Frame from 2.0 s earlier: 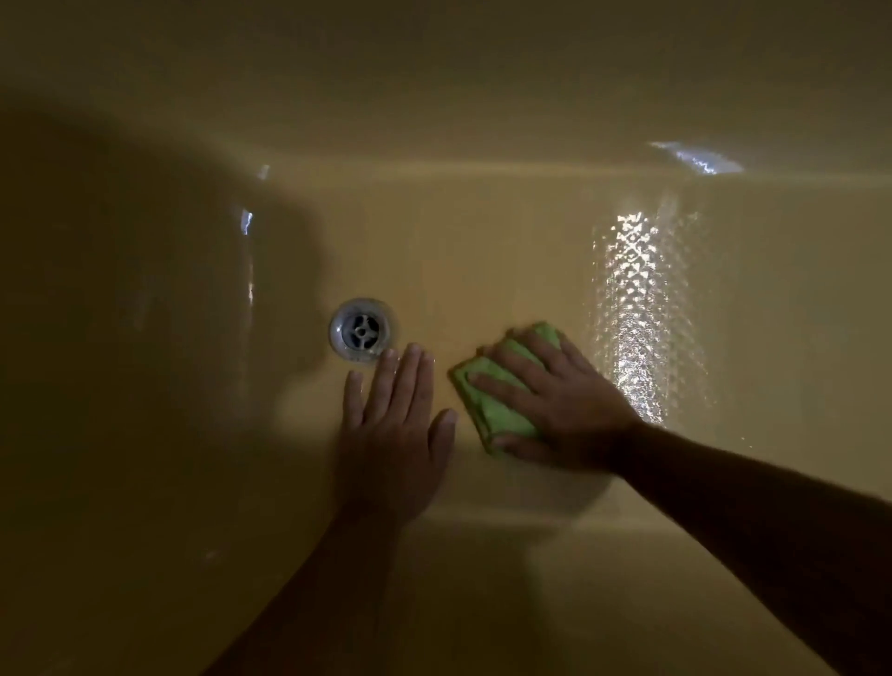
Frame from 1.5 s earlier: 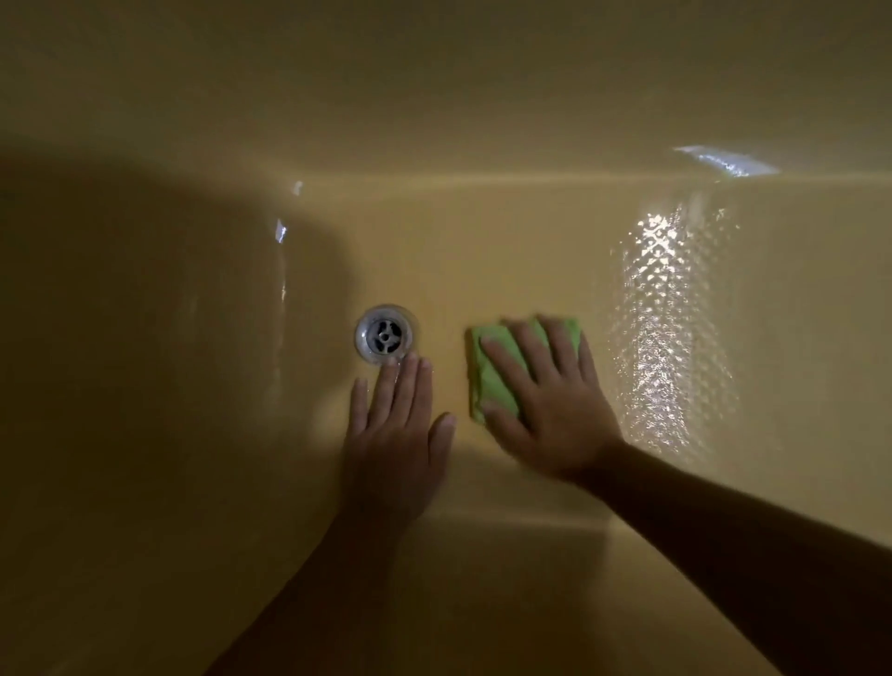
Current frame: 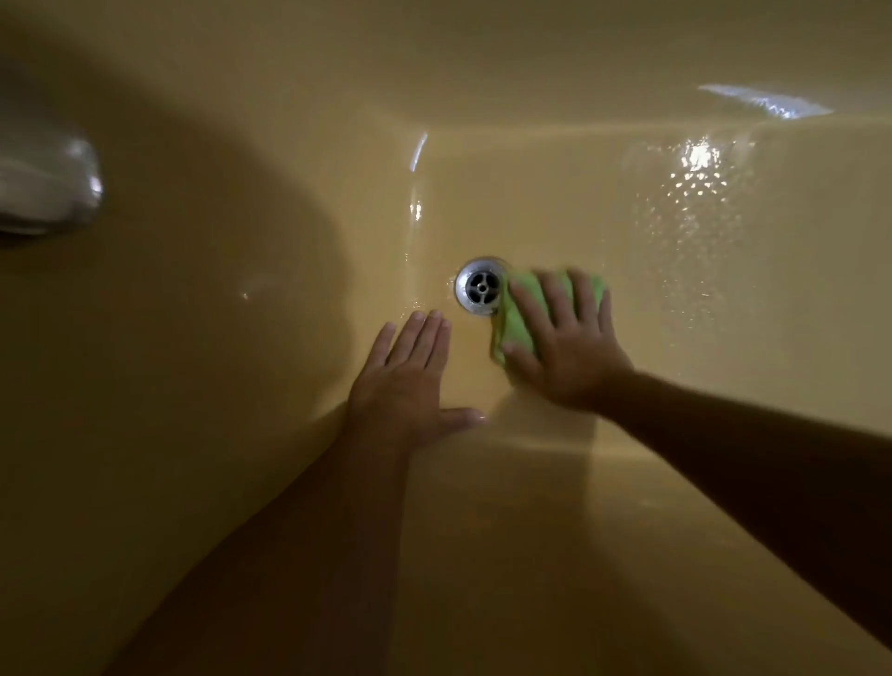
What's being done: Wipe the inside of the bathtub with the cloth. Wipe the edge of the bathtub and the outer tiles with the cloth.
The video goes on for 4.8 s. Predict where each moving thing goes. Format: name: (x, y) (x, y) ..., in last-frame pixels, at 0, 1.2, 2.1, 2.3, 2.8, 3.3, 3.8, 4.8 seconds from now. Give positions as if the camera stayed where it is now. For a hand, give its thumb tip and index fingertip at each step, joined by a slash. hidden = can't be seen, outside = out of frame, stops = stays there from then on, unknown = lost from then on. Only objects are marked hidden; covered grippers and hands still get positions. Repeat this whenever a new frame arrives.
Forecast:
green cleaning cloth: (548, 315) (532, 321) (473, 354) (496, 317) hidden hidden hidden hidden
left hand: (487, 406)/(442, 314) (413, 383)/(383, 249) (455, 315)/(432, 309) (487, 204)/(517, 235) unknown
right hand: (508, 348)/(519, 295) (509, 353)/(506, 302) (467, 326)/(466, 304) (492, 266)/(476, 273) unknown

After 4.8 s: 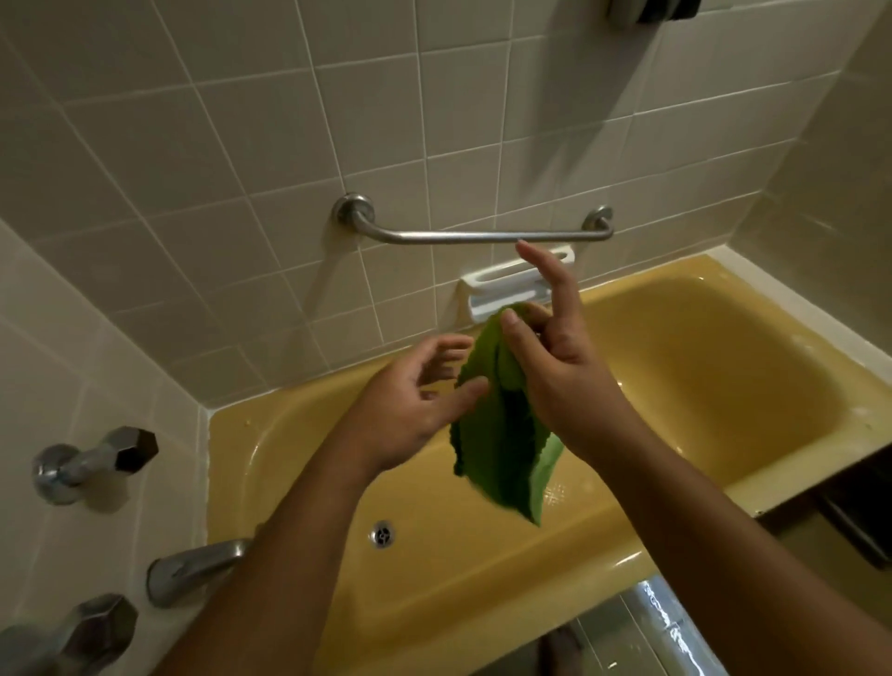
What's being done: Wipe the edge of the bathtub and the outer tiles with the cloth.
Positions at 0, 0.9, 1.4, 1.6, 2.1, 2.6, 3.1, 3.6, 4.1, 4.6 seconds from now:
green cleaning cloth: (505, 415) (550, 440) (542, 463) (519, 466) (487, 487) (486, 469) (485, 473) (544, 462) (682, 459) outside
left hand: (488, 381)/(479, 350) (509, 367)/(514, 386) (496, 383)/(517, 394) (502, 397)/(512, 408) (502, 397)/(511, 404) (505, 381)/(511, 371) (504, 429)/(495, 380) (574, 431)/(577, 396) (664, 354)/(675, 364) outside
right hand: (507, 320)/(515, 250) (610, 352)/(605, 313) (588, 368)/(582, 332) (575, 416)/(565, 375) (520, 437)/(512, 428) (508, 435)/(514, 419) (512, 415)/(508, 409) (592, 417)/(580, 412) (724, 490)/(712, 490) outside

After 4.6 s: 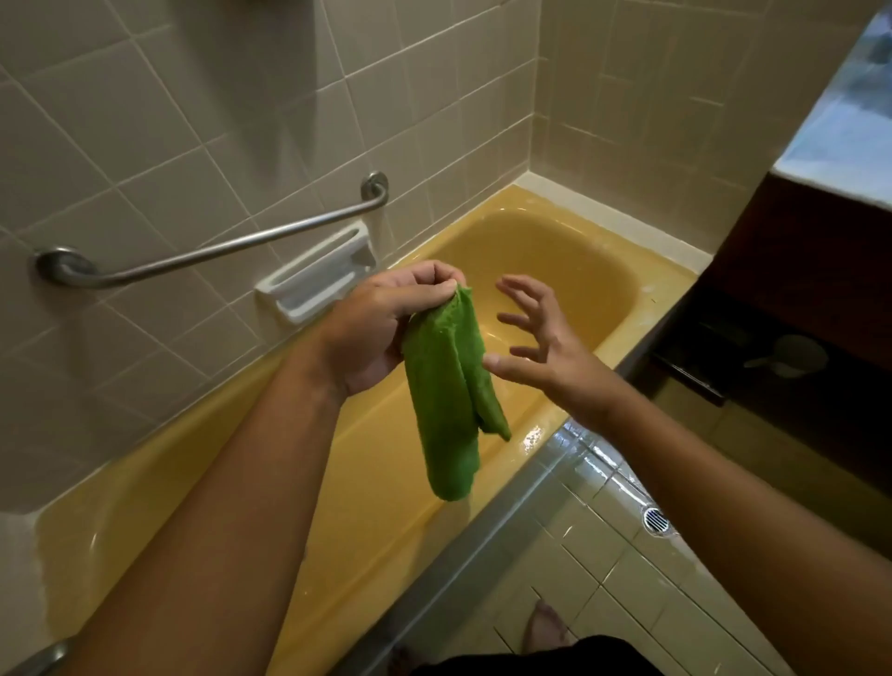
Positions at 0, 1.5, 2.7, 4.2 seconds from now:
green cleaning cloth: (452, 390) (570, 467) (593, 393) (733, 350)
left hand: (455, 290)/(465, 293) (527, 410)/(495, 393) (536, 356)/(524, 357) (720, 334)/(695, 274)
right hand: (483, 359)/(494, 286) (611, 410)/(643, 365) (656, 365)/(649, 363) (826, 282)/(749, 291)

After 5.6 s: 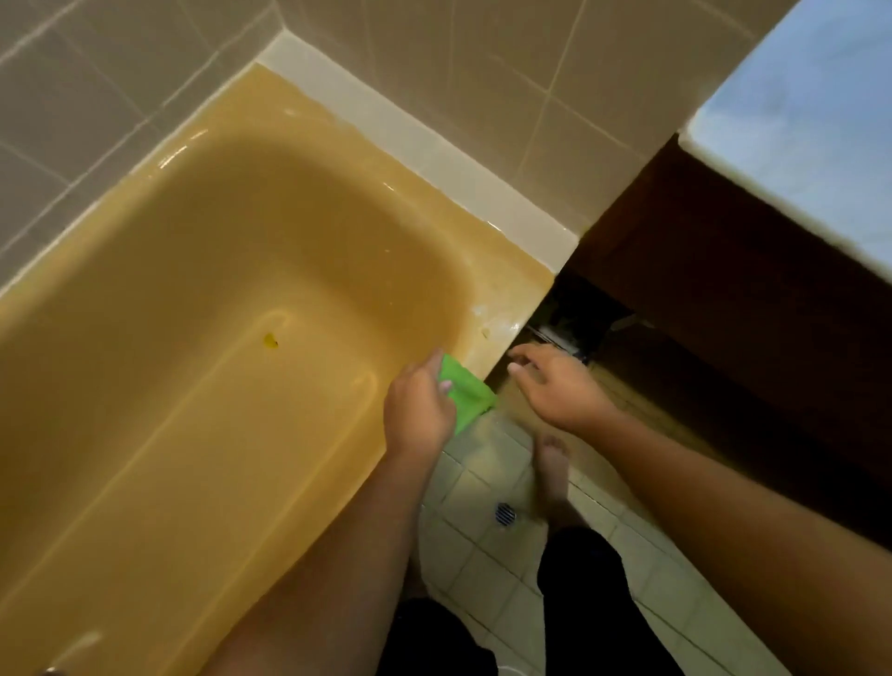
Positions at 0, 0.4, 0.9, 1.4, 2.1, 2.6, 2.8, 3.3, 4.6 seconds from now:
green cleaning cloth: (461, 393) (458, 363) (467, 305) (496, 329) (504, 321) (490, 305) (503, 300) (505, 321) (466, 304)
left hand: (443, 380)/(435, 342) (483, 330)/(454, 319) (486, 276)/(463, 265) (529, 322)/(520, 300) (537, 315)/(530, 292) (520, 289)/(510, 273) (535, 287)/(524, 268) (539, 315)/(531, 295) (454, 273)/(439, 276)
right hand: (511, 364)/(510, 351) (519, 279)/(506, 251) (528, 280)/(512, 251) (538, 276)/(524, 247) (542, 280)/(529, 247) (541, 281)/(527, 248) (545, 278)/(533, 244) (546, 277)/(536, 241) (487, 269)/(473, 234)

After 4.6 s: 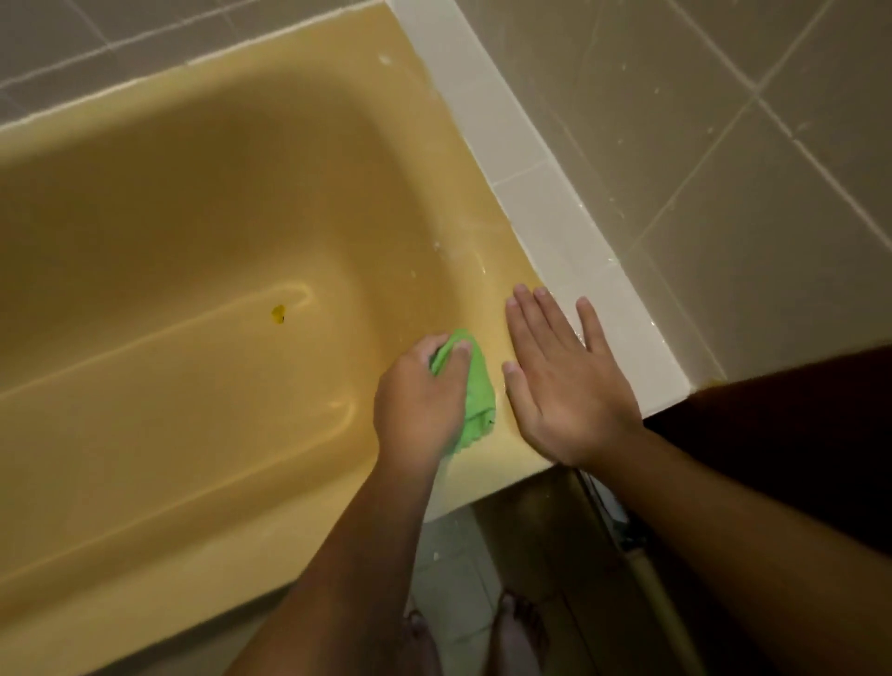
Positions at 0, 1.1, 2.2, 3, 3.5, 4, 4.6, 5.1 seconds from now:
green cleaning cloth: (461, 392) (459, 239) (491, 345) (430, 314) (398, 194) (379, 87) (392, 99) (364, 57)
left hand: (461, 340)/(448, 333) (496, 208)/(492, 189) (548, 338)/(549, 313) (407, 273)/(409, 276) (377, 165)/(367, 162) (400, 55)/(395, 42) (420, 92)/(424, 85) (388, 31)/(391, 32)
right hand: (513, 359)/(521, 300) (523, 324)/(527, 269) (590, 382)/(597, 325) (477, 291)/(476, 232) (442, 202)/(441, 154) (443, 170)/(455, 134) (436, 139)/(453, 100) (423, 125)/(448, 84)

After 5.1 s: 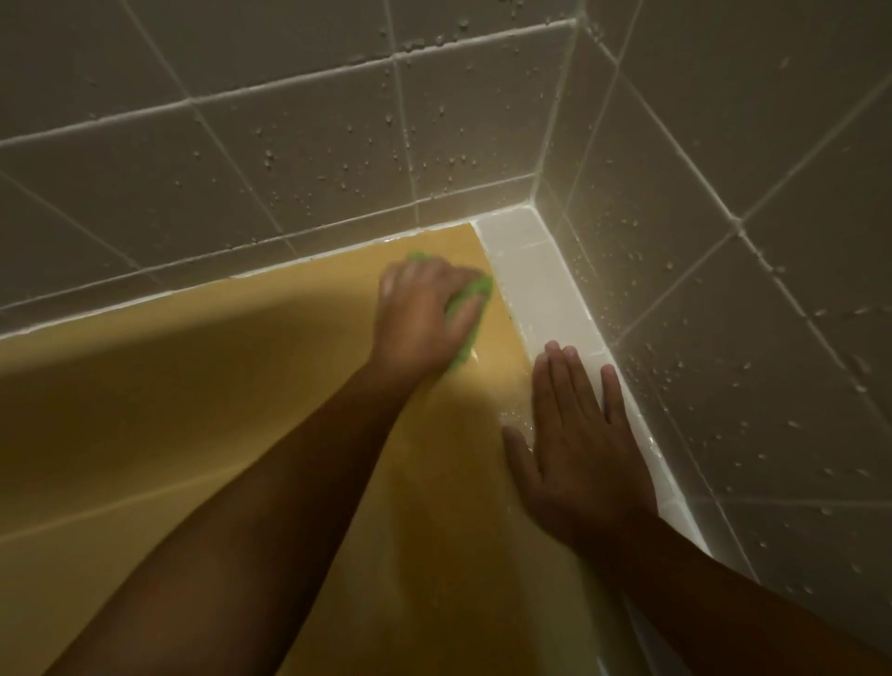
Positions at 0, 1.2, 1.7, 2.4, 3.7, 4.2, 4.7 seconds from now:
green cleaning cloth: (443, 305) (456, 324) (521, 489) outside (487, 413) (415, 288) (417, 273)
left hand: (478, 288)/(478, 276) (504, 311)/(510, 301) (572, 510)/(585, 490) outside (507, 389)/(508, 366) (434, 253)/(431, 241) (449, 237)/(444, 233)
right hand: (513, 424)/(546, 360) (535, 415)/(526, 375) (605, 590)/(610, 512) outside (500, 559)/(547, 456) (453, 379)/(489, 310) (463, 307)/(475, 256)

